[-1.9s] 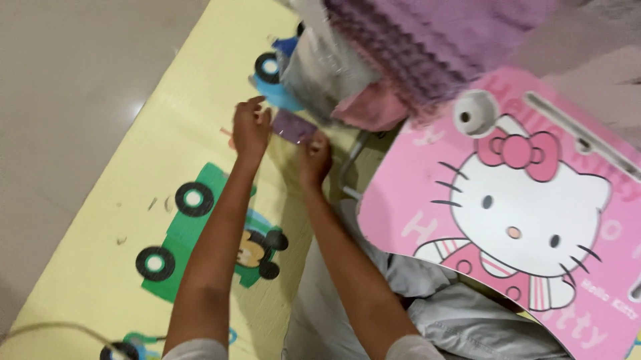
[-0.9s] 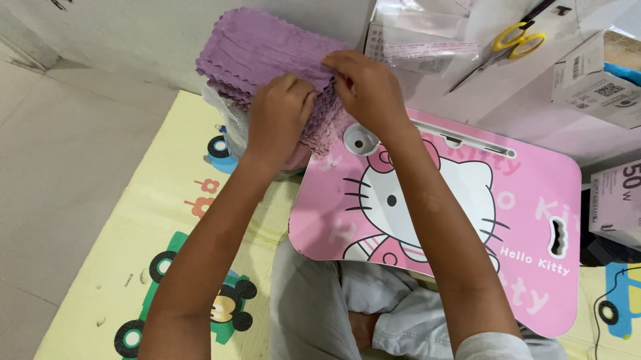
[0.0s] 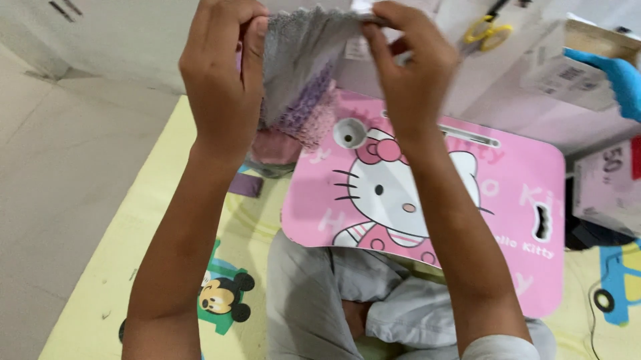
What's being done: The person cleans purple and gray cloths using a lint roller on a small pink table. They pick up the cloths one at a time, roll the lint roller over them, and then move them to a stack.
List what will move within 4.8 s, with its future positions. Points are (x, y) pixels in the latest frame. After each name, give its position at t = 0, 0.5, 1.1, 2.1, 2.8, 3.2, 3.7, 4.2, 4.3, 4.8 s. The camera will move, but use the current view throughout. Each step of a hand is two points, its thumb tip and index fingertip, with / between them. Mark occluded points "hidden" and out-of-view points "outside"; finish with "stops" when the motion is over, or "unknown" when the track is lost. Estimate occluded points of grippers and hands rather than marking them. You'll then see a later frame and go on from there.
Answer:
purple and gray two-sided cloth: (303, 55) (482, 210) (433, 201) (428, 196) stops
blue lint roller: (606, 68) (606, 68) (606, 68) (606, 68) outside (518, 212) (466, 216) (462, 174) (463, 196) (454, 191)
left hand: (257, 21)/(267, 25) (460, 168)/(462, 164) (419, 153)/(419, 154) (396, 169)/(401, 155) (395, 169)/(399, 155) (403, 170)/(402, 155) (409, 178)/(408, 157) (407, 179)/(411, 159) (407, 179)/(411, 161) (402, 172)/(407, 158)
right hand: (371, 26)/(376, 17) (561, 188)/(566, 183) (468, 167)/(471, 163) (631, 61)/outside outside (518, 254)/(526, 225) (459, 250)/(465, 229) (457, 207)/(461, 188) (458, 230)/(463, 209) (457, 224)/(455, 203)

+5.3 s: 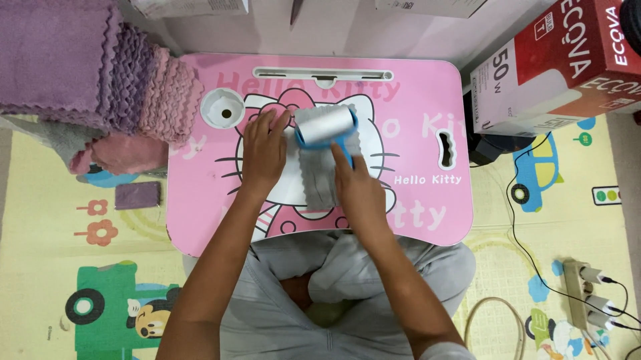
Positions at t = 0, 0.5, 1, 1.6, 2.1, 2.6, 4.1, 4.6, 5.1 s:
blue lint roller: (329, 133) (355, 203) (310, 120) (353, 199) (344, 112) (360, 195) (347, 177) (334, 121) (358, 198)
left hand: (283, 134)/(290, 113) (299, 140)/(299, 120) (268, 130)/(273, 109) (302, 146)/(299, 124) (304, 148)/(300, 123) (303, 148)/(299, 124) (300, 143)/(294, 121) stops
right hand: (340, 171)/(334, 144) (375, 244)/(365, 215) (323, 157)/(317, 132) (363, 241)/(361, 215) (344, 145)/(347, 119) (367, 237)/(363, 208) (353, 216)/(352, 188) (337, 160)/(338, 131) (360, 237)/(364, 210)

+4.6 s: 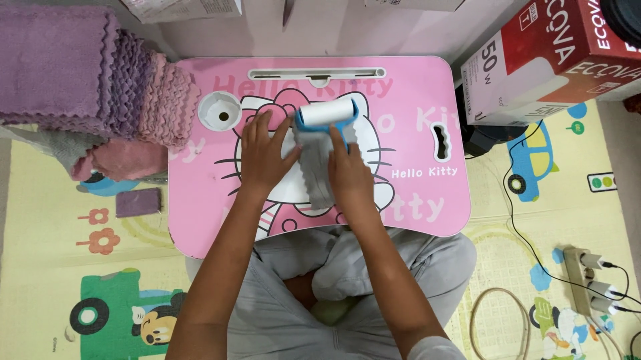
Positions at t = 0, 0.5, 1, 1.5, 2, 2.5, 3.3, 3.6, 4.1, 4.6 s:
blue lint roller: (329, 119) (356, 193) (343, 108) (364, 195) (482, 87) outside outside stops
left hand: (297, 143)/(290, 119) (299, 146)/(291, 120) (299, 145)/(292, 120) (299, 146)/(292, 119) (299, 148)/(293, 123) (300, 146)/(294, 123) (295, 145)/(289, 121) (292, 137)/(288, 120) (290, 119)/(285, 111) (292, 112)/(291, 111)
right hand: (333, 157)/(333, 128) (359, 232)/(362, 205) (345, 142)/(347, 115) (371, 238)/(368, 208) (449, 152)/(478, 112) outside outside (385, 107)/(380, 92) (351, 115)/(348, 107) (351, 114)/(347, 106)

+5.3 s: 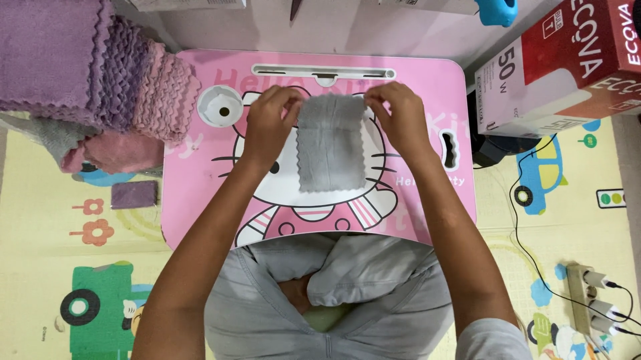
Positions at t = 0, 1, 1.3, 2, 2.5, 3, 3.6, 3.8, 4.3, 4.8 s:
purple and gray two-sided cloth: (332, 143) (334, 164) (334, 166) (337, 157) stops
blue lint roller: (496, 10) (496, 10) (496, 10) (496, 10) (496, 10) (496, 10) outside outside (375, 154) (353, 186)
left hand: (299, 102)/(302, 97) (299, 187)/(303, 185) (298, 188)/(301, 186) (311, 146)/(308, 133) (314, 165)/(313, 130) (314, 175)/(314, 131) (317, 170)/(314, 133) (318, 175)/(316, 135) (314, 187)/(315, 138) (311, 188)/(314, 137)
right hand: (369, 101)/(367, 95) (365, 189)/(364, 189) (365, 192)/(363, 193) (314, 212)/(317, 196) (367, 193)/(382, 184) outside outside outside (389, 204)/(389, 170) (358, 227)/(359, 202)

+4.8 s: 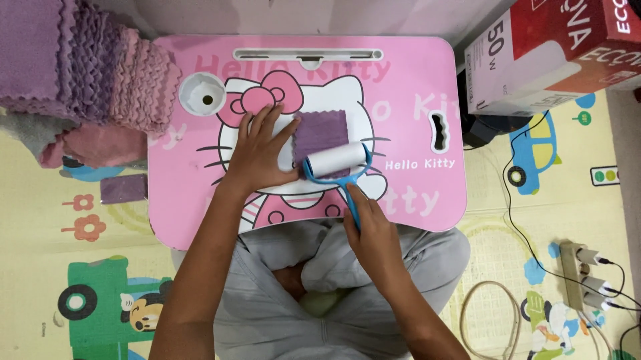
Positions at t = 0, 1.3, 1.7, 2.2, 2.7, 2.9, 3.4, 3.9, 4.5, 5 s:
blue lint roller: (340, 169) (326, 123) (341, 180) (324, 120) (338, 183) (334, 160) (332, 146) (334, 162) (333, 153) (333, 149)
left hand: (300, 173)/(300, 120) (303, 174)/(291, 116) (300, 175)/(297, 118) (303, 174)/(290, 117) (301, 175)/(296, 120) (297, 175)/(294, 121) (284, 146)/(289, 118) (284, 145)/(290, 118) (282, 140)/(288, 114) (289, 143)/(290, 118)
right hand: (346, 210)/(346, 185) (334, 166)/(334, 139) (352, 224)/(351, 195) (331, 160)/(334, 135) (340, 224)/(344, 196) (335, 201)/(343, 175) (336, 189)/(342, 162) (342, 202)/(342, 174) (340, 197)/(341, 168) (335, 190)/(340, 165)

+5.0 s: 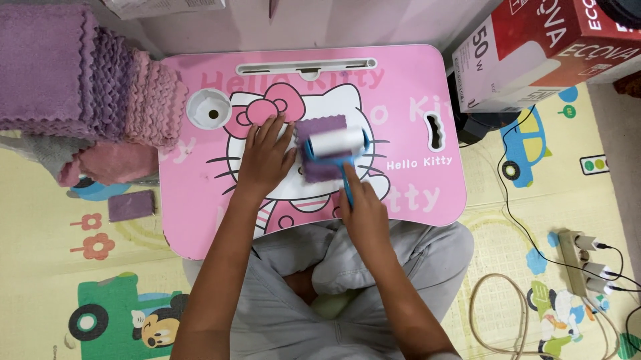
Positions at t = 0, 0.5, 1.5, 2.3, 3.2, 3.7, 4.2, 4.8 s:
blue lint roller: (339, 150) (343, 111) outside outside outside outside hidden hidden
left hand: (293, 148)/(293, 125) (293, 151)/(293, 126) (294, 151)/(294, 128) (294, 141)/(293, 120) (298, 129)/(298, 120) (296, 138)/(303, 131) (297, 166)/(302, 164) (299, 172)/(304, 169)
right hand: (342, 190)/(345, 165) (345, 159)/(350, 129) outside (433, 46)/(431, 43) (344, 124)/(341, 117) (353, 130)/(346, 122) (353, 161)/(351, 160) (349, 169)/(347, 171)

